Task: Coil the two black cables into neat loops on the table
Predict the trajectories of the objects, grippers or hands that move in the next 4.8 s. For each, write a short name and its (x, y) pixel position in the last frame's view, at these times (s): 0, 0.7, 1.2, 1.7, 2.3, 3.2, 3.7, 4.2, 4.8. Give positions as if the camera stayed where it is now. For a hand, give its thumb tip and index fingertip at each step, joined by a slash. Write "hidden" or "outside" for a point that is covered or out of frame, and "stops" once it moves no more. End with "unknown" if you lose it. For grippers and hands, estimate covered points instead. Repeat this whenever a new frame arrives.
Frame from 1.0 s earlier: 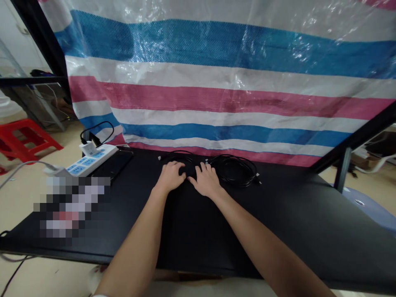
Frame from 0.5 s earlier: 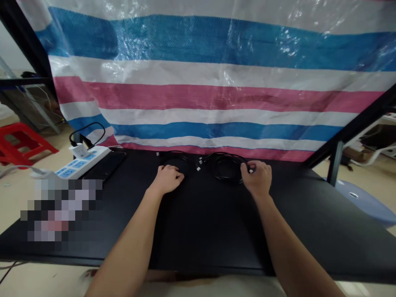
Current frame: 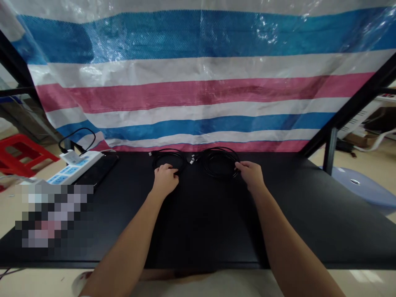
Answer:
black cable: (221, 161) (219, 158) (212, 158) (197, 152) (194, 153) (199, 158) (199, 156) (204, 153) (198, 162)
left hand: (173, 175)/(179, 171) (179, 170)/(174, 159) (190, 171)/(190, 173) (151, 151)/(153, 161) (139, 153)/(143, 158) (127, 161)/(125, 165) (132, 154)/(130, 162) (142, 148)/(143, 159) (167, 152)/(166, 163)
right hand: (234, 163)/(235, 168) (237, 159)/(236, 159) (230, 160)/(228, 160) (251, 157)/(244, 158) (237, 166)/(236, 166) (270, 152)/(265, 160) (227, 163)/(243, 156) (246, 157)/(251, 157) (211, 166)/(222, 166)

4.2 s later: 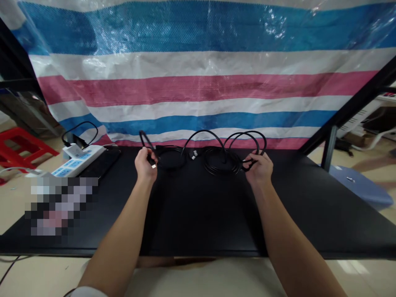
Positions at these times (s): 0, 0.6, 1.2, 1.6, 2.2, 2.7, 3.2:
black cable: (207, 148) (201, 157) (214, 154) (209, 161) (192, 171) (176, 156) (172, 156)
left hand: (146, 143)/(147, 153) (170, 147)/(170, 158) (177, 153)/(177, 161) (185, 155)/(184, 161) (187, 175)/(179, 172) (165, 155)/(159, 147) (175, 170)/(175, 168)
right hand: (247, 154)/(252, 153) (213, 161)/(224, 161) (231, 155)/(229, 163) (220, 159)/(225, 166) (197, 176)/(207, 180) (189, 158)/(190, 164) unknown

